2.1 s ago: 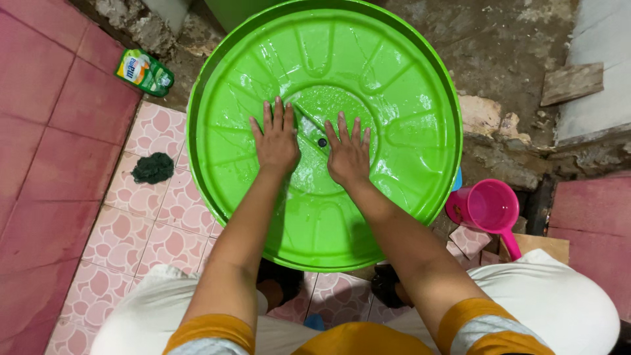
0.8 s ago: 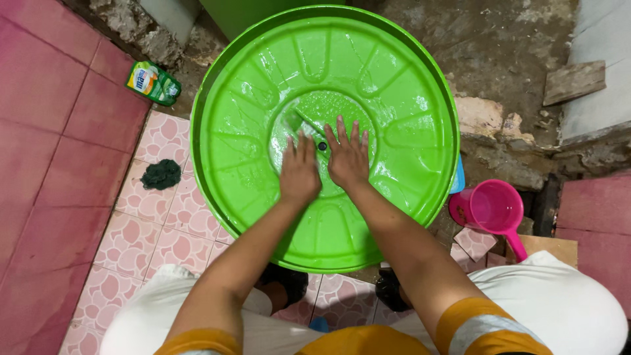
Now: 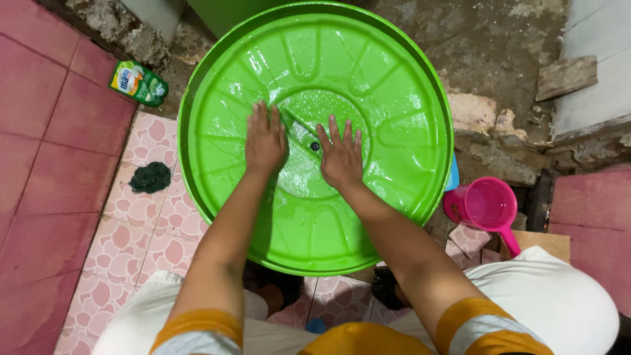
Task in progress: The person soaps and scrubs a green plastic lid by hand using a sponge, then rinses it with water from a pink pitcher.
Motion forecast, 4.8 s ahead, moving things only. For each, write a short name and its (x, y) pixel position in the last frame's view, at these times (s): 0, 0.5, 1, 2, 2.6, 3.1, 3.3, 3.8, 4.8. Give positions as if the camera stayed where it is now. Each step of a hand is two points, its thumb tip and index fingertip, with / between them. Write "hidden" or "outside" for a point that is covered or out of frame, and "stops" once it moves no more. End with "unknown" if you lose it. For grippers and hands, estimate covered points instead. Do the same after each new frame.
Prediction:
green sponge: hidden (319, 160) (290, 172) (302, 196) (313, 170) (317, 175) (294, 157) (360, 185) (370, 97)
left hand: (286, 128)/(281, 110) (314, 162)/(309, 138) (285, 179)/(287, 155) (285, 181)/(291, 157) (285, 181)/(289, 156) (287, 179)/(285, 151) (291, 190)/(285, 153) (313, 184)/(281, 143) (326, 188)/(288, 145)
right hand: (328, 151)/(319, 125) (334, 146)/(326, 125) (289, 194)/(304, 157) (316, 203)/(299, 196) (314, 180)/(302, 171) (323, 187)/(315, 172) (307, 172)/(300, 157) (371, 196)/(362, 181) (376, 109)/(370, 93)

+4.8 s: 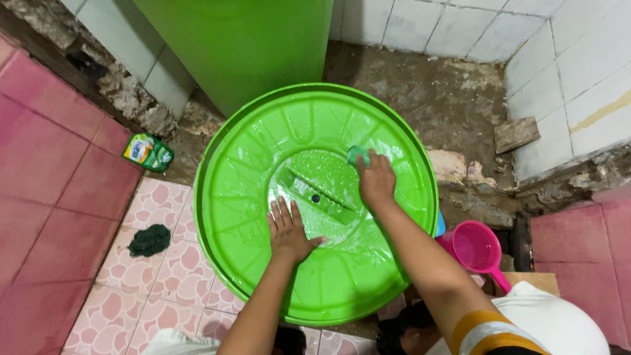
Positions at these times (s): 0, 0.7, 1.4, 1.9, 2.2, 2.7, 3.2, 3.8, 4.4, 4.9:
green sponge: (359, 157) (328, 130) (325, 113) (270, 132) (256, 135) (261, 147) (298, 196) (273, 177) (245, 141) (268, 157)
left hand: (324, 238)/(289, 199) (325, 235)/(292, 196) (324, 234)/(297, 196) (323, 235)/(298, 197) (322, 235)/(298, 198) (323, 238)/(299, 199) (299, 216)/(286, 191) (276, 189)/(269, 163) (255, 155)/(250, 131) (260, 166)/(255, 141)
right hand: (365, 167)/(359, 154) (338, 131)/(346, 128) (324, 116)/(332, 112) (276, 135)/(275, 127) (268, 133)/(270, 127) (270, 163)/(260, 150) (298, 206)/(294, 182) (292, 214)/(298, 187) stops

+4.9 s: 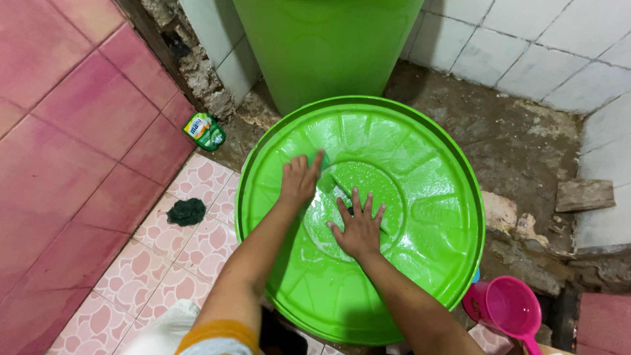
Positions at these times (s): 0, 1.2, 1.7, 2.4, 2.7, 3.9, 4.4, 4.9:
green sponge: (317, 161) (271, 169) (272, 153) (264, 192) (274, 191) (274, 216) (318, 246) (354, 225)
left hand: (308, 168)/(310, 144) (279, 185)/(264, 159) (281, 172)/(270, 143) (281, 210)/(261, 184) (286, 206)/(267, 182) (282, 236)/(272, 205) (320, 263)/(317, 230) (356, 241)/(347, 211)
right hand: (329, 223)/(341, 199) (325, 224)/(338, 200) (324, 224)/(337, 200) (325, 225)/(337, 202) (324, 226)/(337, 204) (326, 228)/(338, 206) (339, 225)/(341, 207) (382, 236)/(375, 216)

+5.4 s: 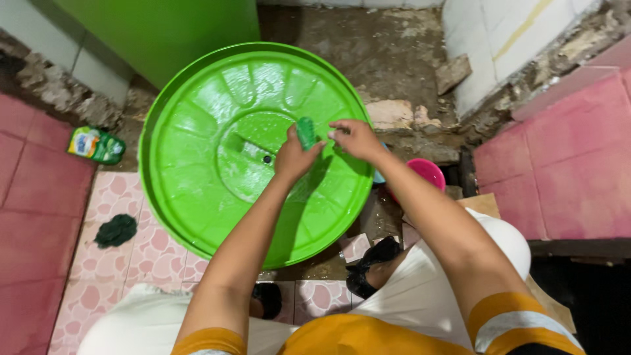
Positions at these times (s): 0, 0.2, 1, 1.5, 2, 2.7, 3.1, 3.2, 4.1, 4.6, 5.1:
green sponge: (307, 132) (351, 104) (368, 158) (368, 162) stops
pink plastic pitcher with handle: (424, 176) (424, 176) (424, 176) (424, 176) (418, 189) (415, 191) (414, 188) (414, 188) (324, 99) (267, 124) (291, 93)
left hand: (323, 143)/(291, 124) (373, 125)/(340, 103) (383, 114)/(382, 104) (414, 121)/(412, 116) (408, 179)/(400, 167) (411, 184)/(398, 175) (403, 184)/(399, 172) (407, 184)/(400, 175) (291, 115)/(296, 116) (240, 153)/(244, 153) (265, 122)/(274, 121)
right hand: (331, 134)/(331, 125) (359, 116)/(357, 110) (380, 162)/(379, 157) (400, 143)/(398, 138) (409, 190)/(412, 192) (415, 188)/(413, 187) (436, 190)/(442, 200) (438, 188)/(443, 199) (347, 108)/(360, 116) (281, 136)/(295, 129) (303, 108)/(319, 106)

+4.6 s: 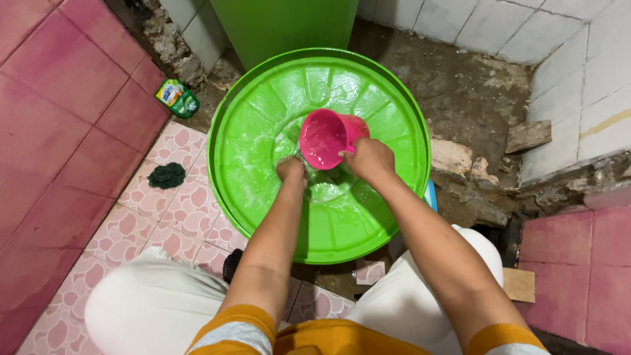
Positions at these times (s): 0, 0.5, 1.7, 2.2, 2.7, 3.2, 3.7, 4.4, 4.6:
pink plastic pitcher with handle: (330, 138) (367, 116) (412, 106) (404, 102) (399, 99) (397, 97) (403, 89) (315, 55) (351, 29)
small blue soap dish: (431, 195) (431, 195) (431, 195) (422, 205) (453, 183) (480, 163) (484, 136) stops
left hand: (293, 153)/(296, 155) (328, 134)/(337, 136) (383, 129)/(375, 97) (379, 123)/(369, 94) (376, 121)/(366, 93) (376, 118)/(365, 92) (381, 111)/(366, 82) (264, 101)/(277, 99) (284, 76)/(285, 74)
right hand: (341, 158)/(357, 156) (374, 140)/(391, 143) (441, 201)/(444, 198) (437, 221)/(436, 222) (466, 199)/(465, 203) (477, 178)/(479, 179) (444, 111)/(435, 130) (317, 108)/(322, 103) (342, 95)/(348, 82)

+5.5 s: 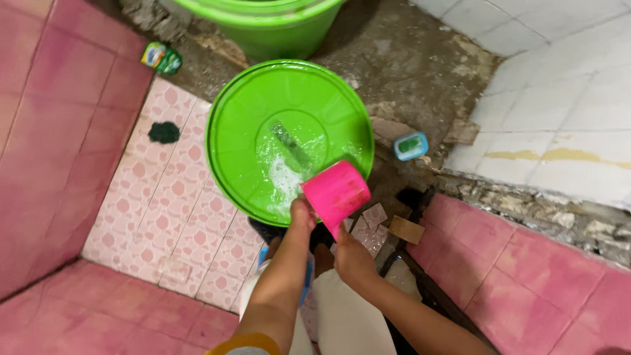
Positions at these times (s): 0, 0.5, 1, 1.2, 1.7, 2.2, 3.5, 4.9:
round green plastic lid: (290, 144) (290, 144) (281, 149) (280, 149) (252, 163) (263, 160) (211, 219) (176, 265)
pink plastic pitcher with handle: (335, 193) (246, 149) (279, 120) (310, 122) (307, 114) (337, 106) (206, 173) (288, 91)
left hand: (305, 190)/(311, 190) (224, 150)/(235, 144) (208, 180)/(212, 175) (210, 200)/(214, 197) (235, 239)/(222, 245) (251, 228)/(225, 241) (206, 257)/(193, 246) (157, 291)/(146, 291)
right hand: (342, 251)/(343, 221) (276, 200)/(269, 175) (289, 172)/(286, 155) (313, 166)/(318, 157) (316, 149)/(321, 141) (324, 146)/(333, 142) (217, 215)/(228, 213) (285, 135)/(294, 124)

